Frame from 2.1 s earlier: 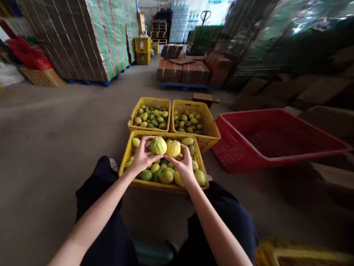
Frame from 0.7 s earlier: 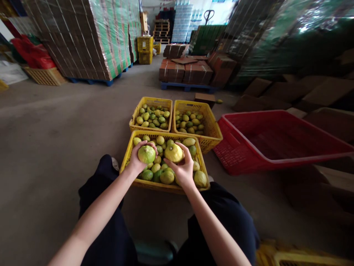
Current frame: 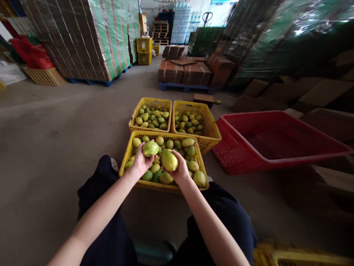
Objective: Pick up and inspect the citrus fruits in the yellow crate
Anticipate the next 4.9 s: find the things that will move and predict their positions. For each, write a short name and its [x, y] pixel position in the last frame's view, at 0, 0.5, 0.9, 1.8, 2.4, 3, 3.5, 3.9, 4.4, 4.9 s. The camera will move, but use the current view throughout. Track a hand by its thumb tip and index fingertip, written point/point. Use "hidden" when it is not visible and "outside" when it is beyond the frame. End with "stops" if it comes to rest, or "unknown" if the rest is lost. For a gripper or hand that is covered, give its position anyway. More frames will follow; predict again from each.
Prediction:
bumpy yellow citrus fruit: [169, 160] [173, 159] [171, 158] [173, 155] [175, 157] [176, 154] [173, 150] [174, 150] [176, 154] [177, 157]
left hand: [146, 142]/[153, 141] [145, 143]/[152, 141] [144, 141]/[151, 140] [150, 142]/[151, 142] [146, 143]/[152, 141] [146, 143]/[153, 138] [151, 139]/[154, 132] [153, 137]/[156, 130] [154, 136]/[156, 137] [154, 136]/[153, 141]
right hand: [171, 150]/[167, 152] [176, 150]/[172, 153] [174, 147]/[169, 148] [176, 147]/[172, 148] [179, 148]/[173, 149] [181, 147]/[174, 142] [181, 141]/[176, 134] [181, 140]/[177, 135] [184, 143]/[180, 139] [185, 145]/[182, 146]

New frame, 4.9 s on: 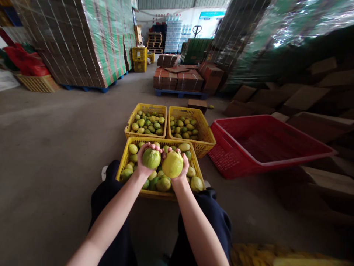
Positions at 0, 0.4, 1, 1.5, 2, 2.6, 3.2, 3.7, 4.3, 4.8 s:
green ridged citrus fruit: [151, 158] [152, 149] [155, 150] [153, 150] [150, 156] [151, 159] [152, 155] hidden hidden hidden
bumpy yellow citrus fruit: [173, 164] [169, 156] [170, 155] [174, 150] [174, 161] [175, 166] [175, 155] [193, 159] [190, 160] [166, 183]
left hand: [150, 143]/[148, 148] [147, 144]/[151, 139] [149, 147]/[154, 142] [149, 141]/[153, 136] [147, 138]/[150, 146] [150, 140]/[150, 148] [148, 151]/[154, 148] unknown
right hand: [180, 152]/[177, 153] [176, 148]/[171, 144] [177, 149]/[174, 150] [181, 144]/[175, 142] [184, 154]/[171, 151] [182, 150]/[170, 156] [182, 149]/[177, 147] [200, 153]/[196, 151] [196, 153]/[194, 153] [166, 173]/[162, 179]

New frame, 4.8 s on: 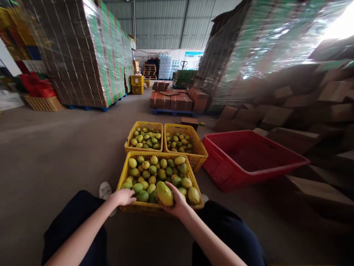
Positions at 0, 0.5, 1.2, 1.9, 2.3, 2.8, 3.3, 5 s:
bumpy yellow citrus fruit: [165, 194] [179, 142] hidden hidden hidden hidden hidden hidden
smooth yellow citrus fruit: [132, 163] [132, 163] [132, 163] [138, 164] [173, 165] [197, 166] [192, 164] [173, 170]
left hand: [137, 201]/[134, 201] [132, 195]/[132, 192] [132, 180]/[132, 175] [135, 169]/[139, 162] [154, 152]/[158, 141] [134, 178]/[135, 171] unknown
right hand: [165, 184]/[161, 189] [190, 149]/[188, 149] [191, 161]/[186, 156] [190, 158]/[189, 155] [173, 156]/[168, 158] [198, 159]/[195, 159] [194, 158]/[192, 157] [174, 162]/[172, 164]

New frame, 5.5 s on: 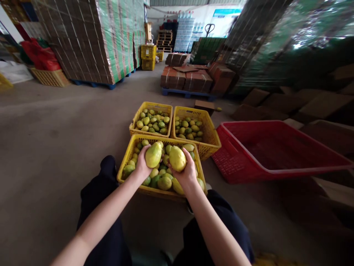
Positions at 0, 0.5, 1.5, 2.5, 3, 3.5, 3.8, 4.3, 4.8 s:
smooth yellow citrus fruit: [178, 158] [174, 158] [166, 157] [168, 154] [169, 153] [165, 154] [164, 155] stops
pear-shaped yellow-green citrus fruit: [154, 154] [153, 157] [149, 156] [150, 151] [145, 149] [144, 152] [141, 155] [139, 157] [144, 156]
left hand: [151, 144]/[155, 146] [147, 145]/[152, 148] [145, 141]/[150, 146] [146, 137]/[150, 139] [143, 143]/[148, 137] [140, 140]/[146, 139] [137, 146]/[142, 143] [138, 144]/[144, 144] [140, 143]/[148, 143]

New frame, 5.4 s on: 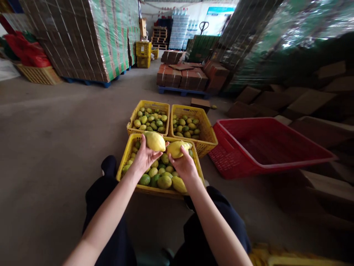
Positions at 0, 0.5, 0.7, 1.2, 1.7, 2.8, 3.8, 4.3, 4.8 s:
smooth yellow citrus fruit: [177, 149] [177, 152] [177, 153] [171, 156] [172, 156] [169, 159] [166, 154] [169, 148] [161, 154]
pear-shaped yellow-green citrus fruit: [155, 141] [156, 148] [159, 154] [157, 157] [158, 154] [154, 153] [149, 148] [151, 143] [143, 153]
left hand: [145, 133]/[159, 134] [164, 156]/[155, 137] [164, 162]/[161, 146] [159, 163]/[165, 151] [162, 159]/[164, 148] [150, 137]/[158, 148] [145, 136]/[153, 141] [145, 135]/[155, 133] [140, 141]/[147, 144]

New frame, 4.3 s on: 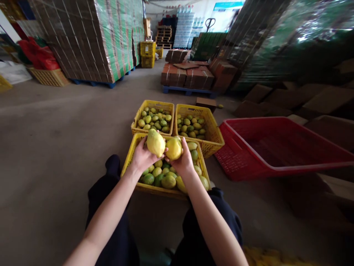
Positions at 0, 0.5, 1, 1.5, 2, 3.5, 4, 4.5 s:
smooth yellow citrus fruit: [174, 149] [165, 154] [172, 153] [176, 168] [175, 154] [169, 156] [157, 136] [145, 117]
pear-shaped yellow-green citrus fruit: [155, 143] [148, 153] [147, 153] [152, 169] [152, 153] [148, 149] [116, 155] [119, 157]
left hand: [149, 135]/[159, 133] [145, 141]/[151, 144] [143, 141]/[155, 145] [158, 149]/[161, 165] [150, 144]/[159, 145] [143, 141]/[149, 132] [112, 150]/[117, 143] [115, 152]/[121, 144]
right hand: [180, 135]/[170, 142] [166, 143]/[165, 146] [175, 143]/[170, 146] [181, 157]/[169, 159] [180, 145]/[172, 146] [172, 148]/[166, 145] unknown

